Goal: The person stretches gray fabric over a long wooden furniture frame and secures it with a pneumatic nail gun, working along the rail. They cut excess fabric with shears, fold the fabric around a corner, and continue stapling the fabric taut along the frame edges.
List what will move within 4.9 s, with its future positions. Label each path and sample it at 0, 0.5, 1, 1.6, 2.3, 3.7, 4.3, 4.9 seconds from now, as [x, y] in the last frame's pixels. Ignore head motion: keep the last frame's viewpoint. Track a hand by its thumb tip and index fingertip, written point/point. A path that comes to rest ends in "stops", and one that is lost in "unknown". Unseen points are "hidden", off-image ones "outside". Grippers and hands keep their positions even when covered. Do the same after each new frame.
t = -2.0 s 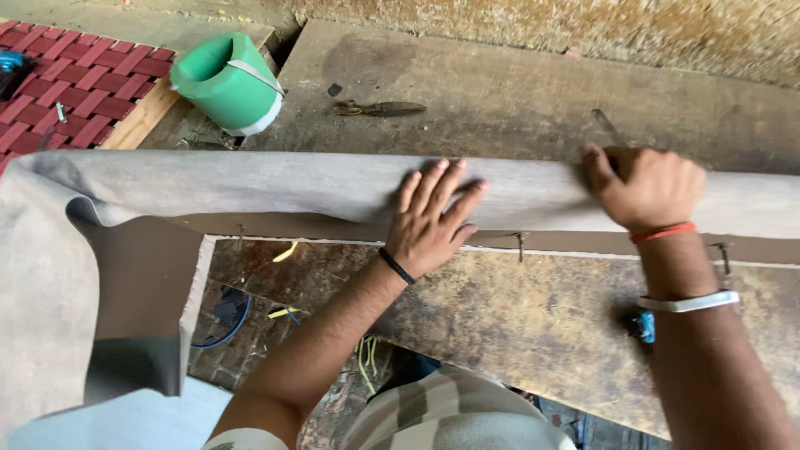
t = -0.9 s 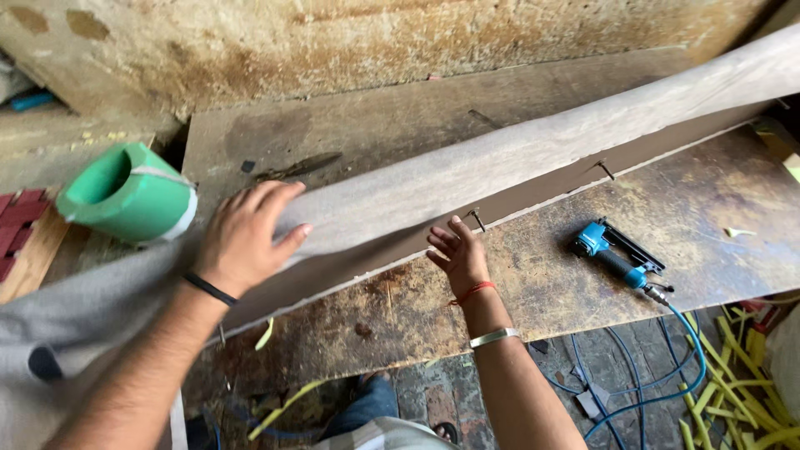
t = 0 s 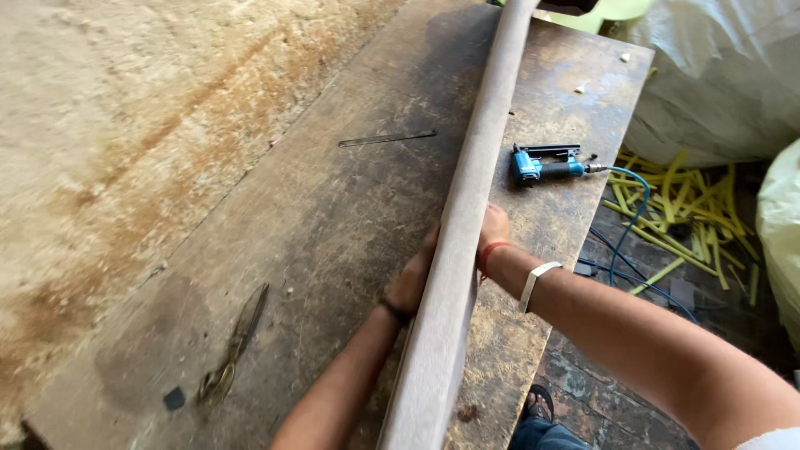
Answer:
blue pneumatic staple gun: [548, 164] [548, 164] [548, 164] [548, 164] [548, 164] [542, 168] [502, 231] [515, 210]
gray upholstery fabric: [462, 225] [490, 221] [495, 193] [484, 203] [478, 181] [439, 142] [435, 147] [443, 132]
left hand: [436, 228]/[456, 219] [555, 133]/[548, 112] [524, 188]/[518, 146] [467, 237]/[466, 219] [533, 88]/[547, 60] [413, 197]/[434, 166] [411, 203]/[433, 167] [416, 207]/[436, 169]
right hand: [471, 201]/[461, 209] [485, 215]/[473, 218] [478, 225]/[466, 227] [499, 230]/[479, 234] [487, 220]/[467, 229] [514, 189]/[516, 159] [457, 268]/[451, 261] [468, 242]/[464, 235]

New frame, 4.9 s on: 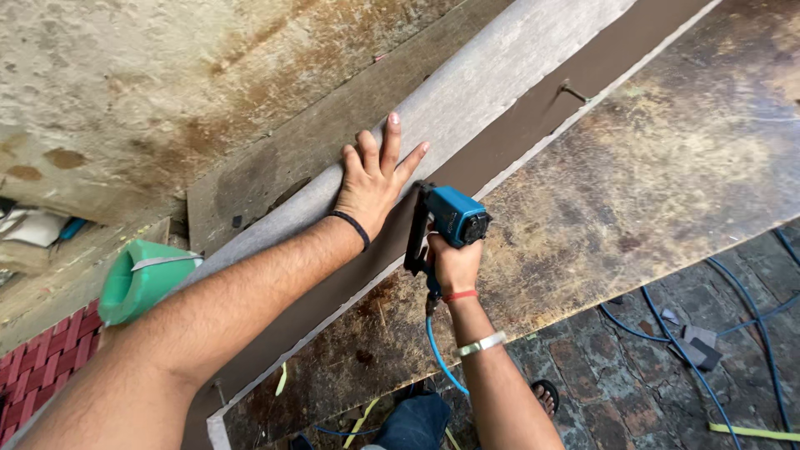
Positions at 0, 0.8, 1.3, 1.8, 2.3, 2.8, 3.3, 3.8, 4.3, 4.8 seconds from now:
blue pneumatic staple gun: [442, 228] [561, 229] [561, 229] [553, 230] [527, 182] [500, 184] [467, 211] [468, 218] [592, 230] [575, 212]
gray upholstery fabric: [456, 103] [502, 85] [527, 72] [508, 61] [506, 57] [510, 57] [505, 58] [512, 55] [530, 52] [511, 63]
left hand: [385, 174]/[426, 143] [483, 114]/[488, 43] [488, 105]/[515, 84] [458, 100]/[507, 70] [456, 128]/[500, 69] [460, 102]/[498, 73] [456, 102]/[498, 72] [455, 104]/[500, 70] [501, 98]/[487, 35] [508, 90]/[477, 49]
right hand: [432, 234]/[433, 225] [505, 122]/[494, 140] [506, 133]/[502, 143] [523, 228]/[553, 209] [511, 193]/[512, 184] [484, 190]/[485, 190] [452, 219]/[453, 218] [457, 228]/[463, 241] [584, 206]/[589, 189] [488, 26]/[511, 39]

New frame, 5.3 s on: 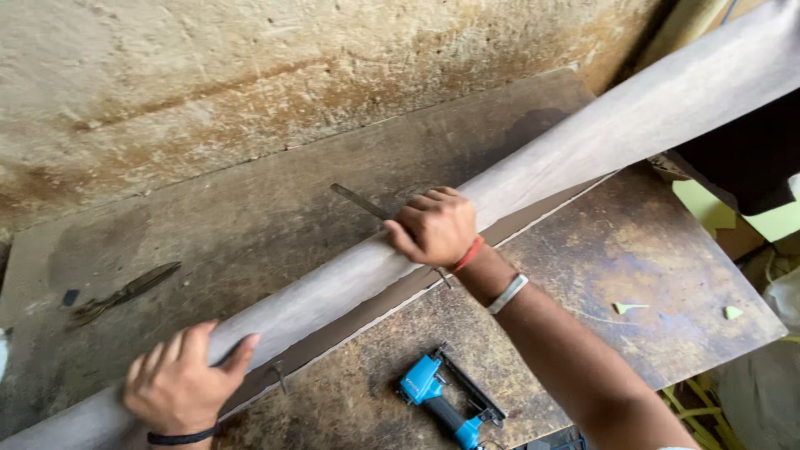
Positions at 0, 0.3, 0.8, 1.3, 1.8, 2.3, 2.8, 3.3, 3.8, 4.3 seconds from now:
gray upholstery fabric: [394, 260] [388, 238] [400, 177] [363, 184] [234, 235] [116, 305] [110, 314] [162, 315] [137, 340] [130, 360]
long brown wooden furniture frame: [412, 285] [415, 268] [425, 199] [381, 219] [208, 327] outside stops
left hand: [247, 335]/[204, 335] [220, 291]/[209, 325] [264, 209]/[260, 233] [283, 258]/[255, 220] [151, 416]/[121, 396] outside/[4, 424] outside outside/[30, 332] [45, 350]/[105, 344] outside/[56, 409]
right hand: [389, 220]/[411, 227] [388, 192]/[412, 202] [419, 126]/[433, 134] [425, 109]/[426, 107] [272, 210]/[263, 183] [167, 288]/[145, 236] [163, 294]/[150, 251] [164, 366]/[162, 372] [74, 390]/[110, 352] [92, 441]/[116, 402]

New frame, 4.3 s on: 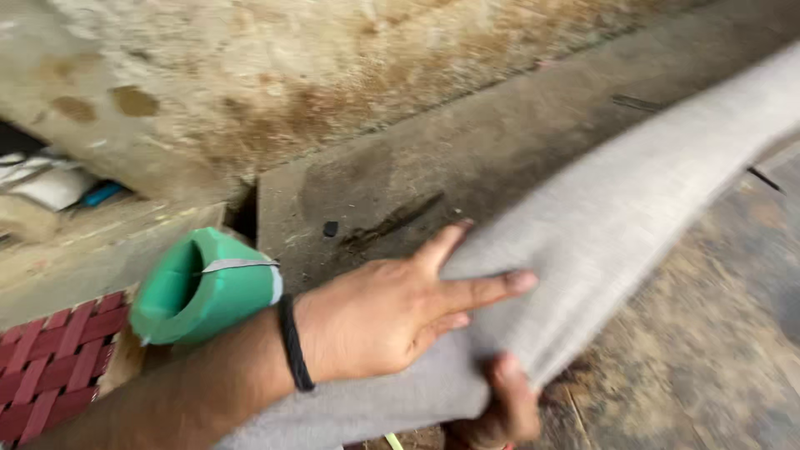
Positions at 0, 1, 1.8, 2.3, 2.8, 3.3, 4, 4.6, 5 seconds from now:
blue pneumatic staple gun: hidden outside [493, 384] [468, 377] [651, 381] [619, 386] stops
gray upholstery fabric: [600, 231] [618, 172] [602, 183] [594, 184] [728, 129] [699, 149] [741, 182] [712, 177] [710, 166]
left hand: [463, 348]/[524, 289] [430, 308]/[478, 283] [430, 297]/[478, 270] [432, 298]/[484, 269] [500, 285]/[470, 185] [531, 200]/[526, 200] outside [648, 241]/[701, 163] [776, 153]/outside
right hand: [510, 351]/[505, 311] outside [473, 399]/[479, 383] [451, 382]/[458, 366] [581, 339]/[608, 316] [702, 178]/[667, 197] [707, 228]/[672, 231] [690, 227]/[661, 229] [669, 212]/[643, 224]

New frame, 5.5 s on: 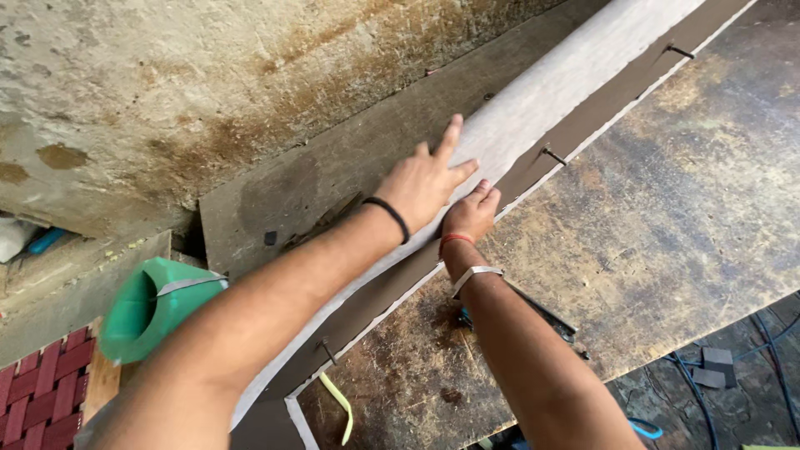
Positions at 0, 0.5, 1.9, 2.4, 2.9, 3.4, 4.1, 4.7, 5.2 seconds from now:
blue pneumatic staple gun: [519, 315] [519, 315] [519, 218] [481, 248] [481, 246] [450, 272] [395, 314] [544, 302] [554, 287]
gray upholstery fabric: [500, 131] [522, 127] [562, 129] [561, 137] [527, 158] [519, 185] [481, 203] [514, 154] [497, 130]
left hand: [457, 174]/[489, 157] [446, 183]/[481, 140] [449, 171]/[487, 142] [446, 174]/[492, 141] [394, 232]/[428, 187] [400, 233]/[438, 179] [398, 224]/[442, 174] [405, 217]/[443, 174] [430, 193]/[391, 190]
right hand: [488, 180]/[478, 189] [456, 215]/[463, 224] [502, 219]/[506, 214] [469, 249]/[472, 246] [464, 248]/[466, 240] [435, 274]/[435, 270] [383, 322]/[383, 318] [524, 316]/[518, 284] [522, 191]/[518, 178]

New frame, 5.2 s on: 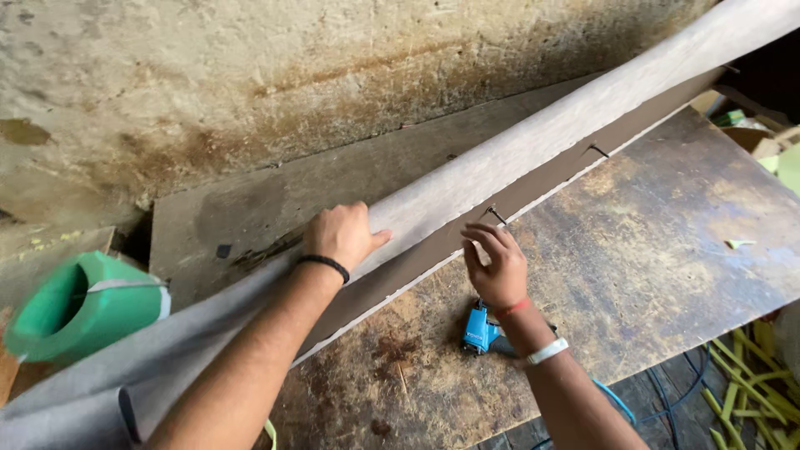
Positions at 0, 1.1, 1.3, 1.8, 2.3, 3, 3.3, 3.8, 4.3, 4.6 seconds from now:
large metal shears: [269, 252] [269, 252] [269, 252] [269, 252] [278, 249] [276, 223] [252, 160] [248, 322] [255, 370] [270, 380]
gray upholstery fabric: [450, 194] [466, 143] [465, 146] [459, 159] [396, 185] [396, 185] [396, 185] [396, 185] [275, 266] [244, 290]
long brown wooden furniture frame: [481, 219] [468, 214] [466, 214] [479, 214] [455, 222] [417, 233] [400, 239] stops
left hand: [391, 235]/[357, 226] [370, 236]/[327, 220] [370, 239]/[329, 223] [350, 226]/[343, 240] [285, 235]/[271, 227] [284, 218]/[282, 217] [257, 181]/[257, 177] [258, 337]/[260, 310] [175, 427]/[128, 396] outside
right hand: [467, 245]/[465, 233] [494, 110]/[506, 128] [497, 113]/[509, 131] [515, 121]/[520, 133] [379, 179]/[377, 179] [385, 176]/[377, 168] [359, 125]/[348, 119] [334, 333]/[305, 352] [271, 448]/[284, 438] outside/[305, 448]

